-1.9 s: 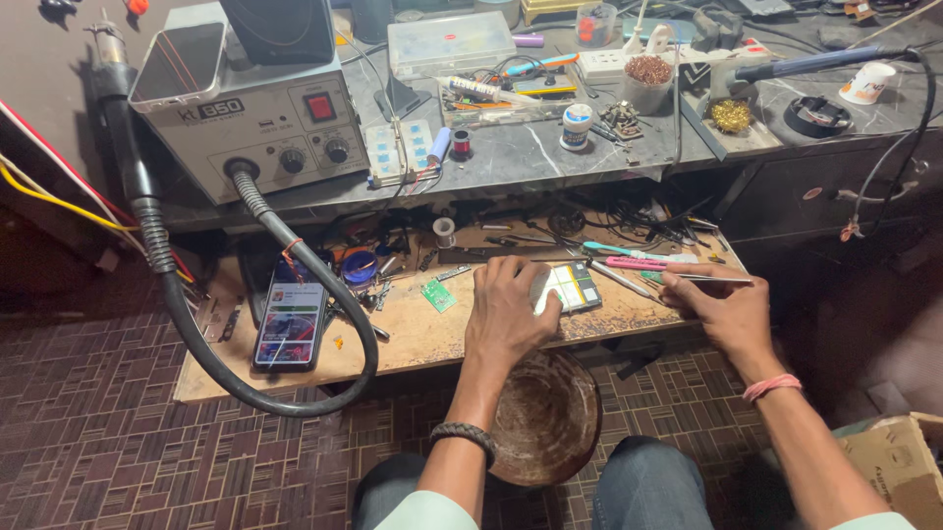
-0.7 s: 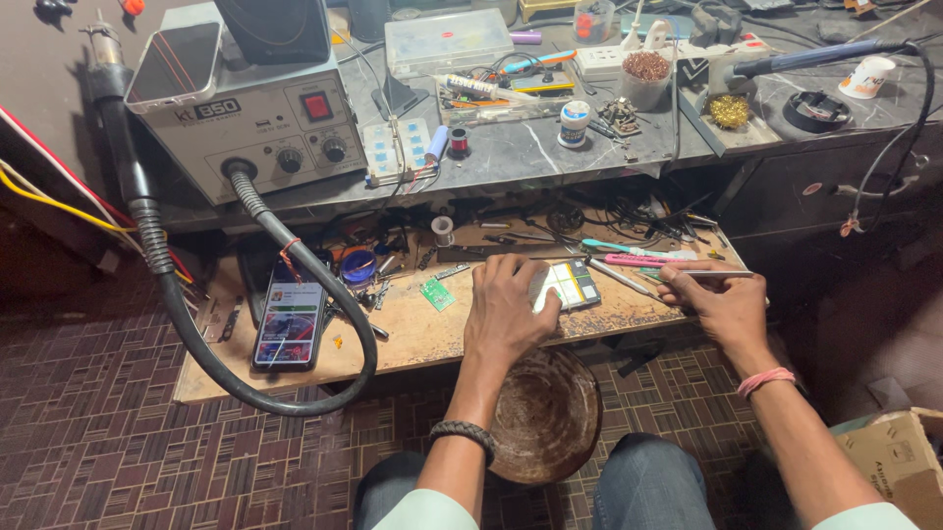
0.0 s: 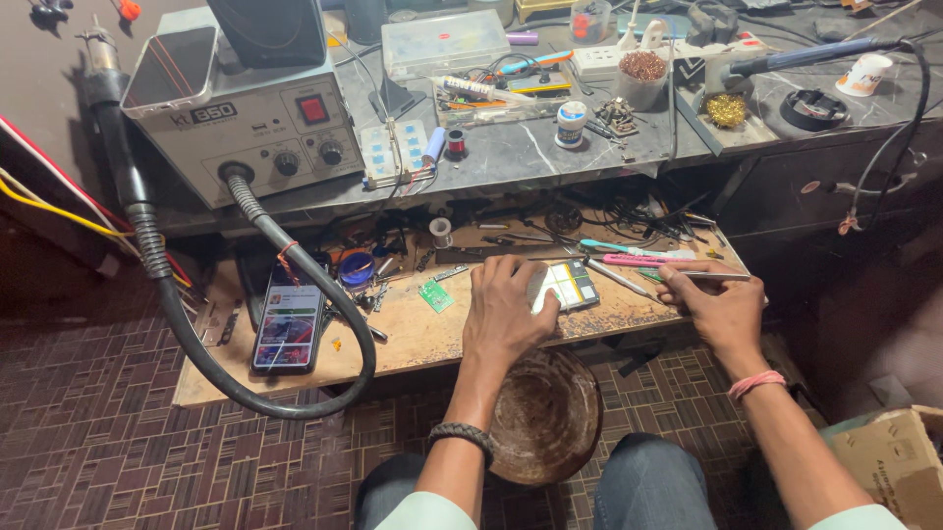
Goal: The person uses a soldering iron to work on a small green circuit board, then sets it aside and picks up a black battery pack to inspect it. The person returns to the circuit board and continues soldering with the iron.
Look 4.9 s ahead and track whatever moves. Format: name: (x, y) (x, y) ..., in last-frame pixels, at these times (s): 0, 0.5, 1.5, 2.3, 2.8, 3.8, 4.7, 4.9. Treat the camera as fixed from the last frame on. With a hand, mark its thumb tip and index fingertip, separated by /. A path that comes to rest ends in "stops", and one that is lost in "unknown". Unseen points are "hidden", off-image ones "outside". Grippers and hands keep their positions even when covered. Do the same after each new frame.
thin metal tweezers: (703, 275) (706, 278) (703, 275) (692, 282) (702, 284) (699, 282) (666, 290) (648, 289)
left hand: (550, 293)/(538, 269) (550, 294)/(538, 269) (551, 293)/(537, 268) (551, 295)/(539, 270) (551, 293)/(538, 268) (551, 293)/(539, 269) (554, 294)/(545, 266) (558, 297)/(563, 276)
right hand: (667, 271)/(670, 264) (668, 271)/(670, 264) (665, 269)/(668, 263) (652, 275)/(653, 269) (666, 275)/(667, 270) (663, 274)/(665, 267) (628, 286)/(625, 278) (616, 287)/(611, 281)

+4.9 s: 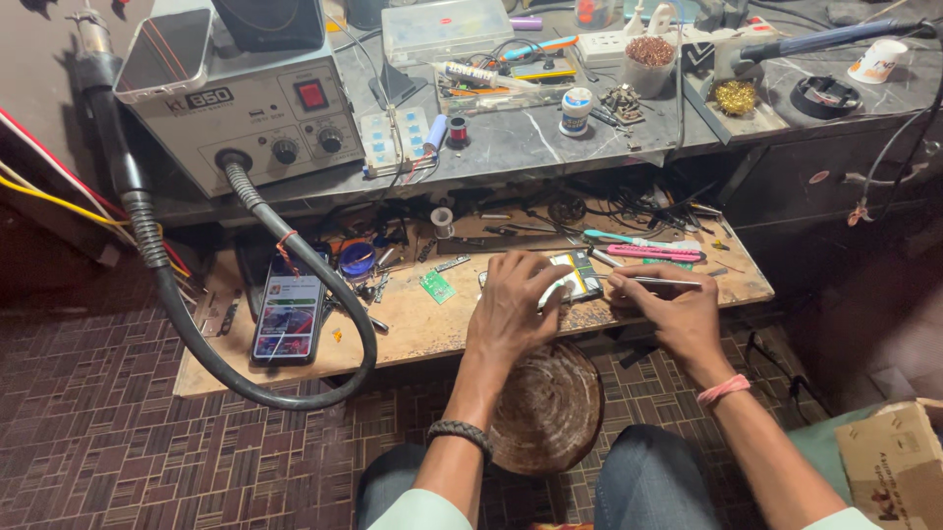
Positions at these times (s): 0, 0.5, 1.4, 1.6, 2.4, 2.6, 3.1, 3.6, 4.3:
thin metal tweezers: (654, 281) (646, 283) (659, 282) (664, 294) stops
left hand: (563, 290)/(567, 268) (553, 297)/(574, 278) (551, 296)/(570, 276) (549, 297)/(568, 277) (548, 296)/(565, 279) (548, 296)/(565, 279) (549, 295)/(566, 280) (568, 306)/(581, 276) (564, 304)/(592, 288)
right hand: (621, 279)/(616, 273) (611, 283)/(609, 274) (628, 277)/(625, 273) (630, 291)/(629, 281) stops

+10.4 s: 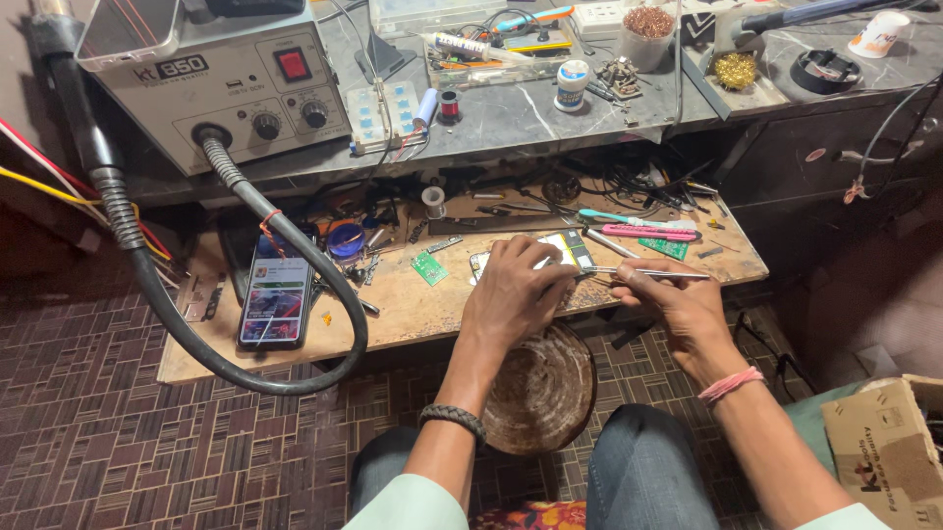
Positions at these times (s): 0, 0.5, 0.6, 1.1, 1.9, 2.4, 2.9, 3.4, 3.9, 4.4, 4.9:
thin metal tweezers: (654, 272) (656, 270) (655, 268) (654, 266) (648, 246) stops
right hand: (629, 273)/(627, 265) (631, 267)/(629, 260) (630, 266)/(627, 258) (627, 267)/(627, 258) (627, 256)/(620, 249) stops

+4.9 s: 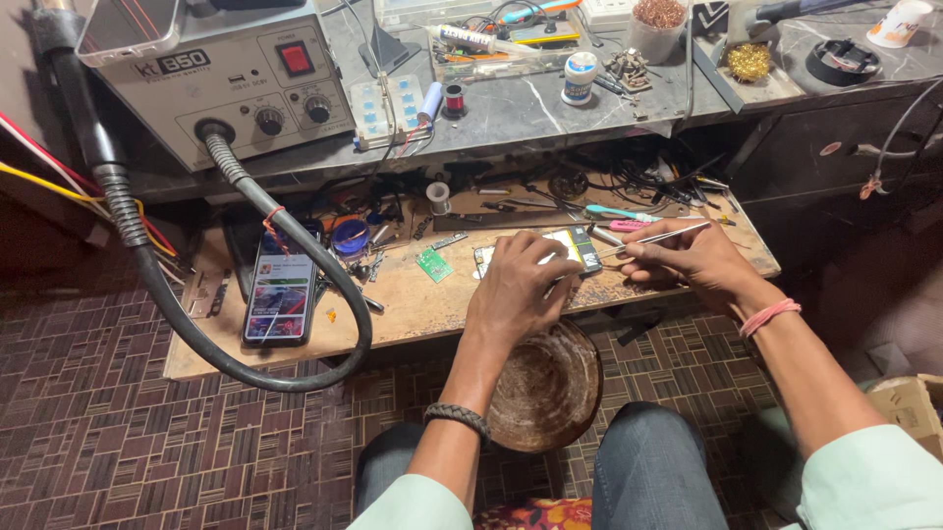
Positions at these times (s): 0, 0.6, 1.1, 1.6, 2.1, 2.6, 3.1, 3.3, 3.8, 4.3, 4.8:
thin metal tweezers: (657, 237) (655, 235) (670, 231) (681, 223) (674, 217) (658, 217) (647, 207) (637, 208) hidden hidden hidden
silver precision screwdriver: (609, 237) (609, 237) (609, 237) (609, 237) (609, 237) (609, 237) (609, 237) (609, 237) (622, 222) (631, 213) (628, 223)
left hand: (570, 281)/(578, 270) (571, 280)/(579, 270) (580, 274)/(580, 269) (584, 261)/(587, 254) (592, 245)/(582, 241) (590, 248)/(587, 246) (584, 242)/(572, 235) (586, 240)/(571, 235) (577, 236)/(565, 232) (567, 226)/(548, 204) (571, 228)/(551, 207)
right hand: (638, 248)/(630, 241) (637, 245)/(627, 240) (648, 237)/(642, 235) (655, 221)/(650, 223) (663, 218)/(652, 210) (649, 228)/(642, 212) (653, 223)/(662, 209) (649, 226)/(658, 213) (637, 231)/(644, 222) (633, 208)/(627, 201) (625, 219)/(621, 216)

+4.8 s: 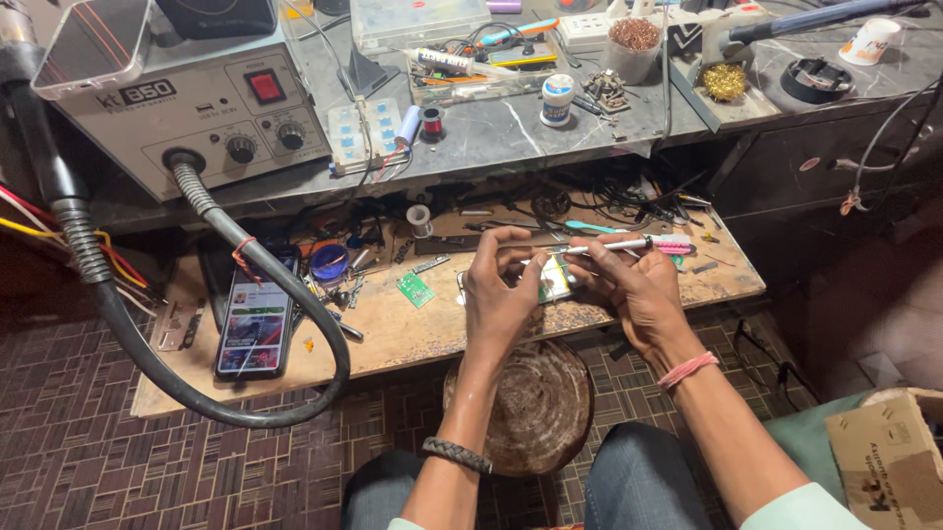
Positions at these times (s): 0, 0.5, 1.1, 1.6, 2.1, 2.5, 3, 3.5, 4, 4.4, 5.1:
silver precision screwdriver: (604, 246) (605, 247) (605, 246) (620, 245) (642, 265) (644, 273) (639, 274) (638, 274) (635, 275) (632, 274) (626, 273)
left hand: (544, 256)/(523, 236) (544, 256)/(526, 236) (548, 260)/(533, 228) (544, 263)/(532, 227) (549, 285)/(566, 279) stops
right hand: (597, 246)/(594, 243) (600, 248)/(600, 245) (599, 245)/(594, 241) (611, 242)/(604, 239) (629, 265)/(628, 265) (630, 274)/(633, 270) (623, 275)/(627, 270) (622, 277)/(627, 269) (617, 275)/(623, 269) (615, 276)/(621, 269) (606, 276)/(614, 269)

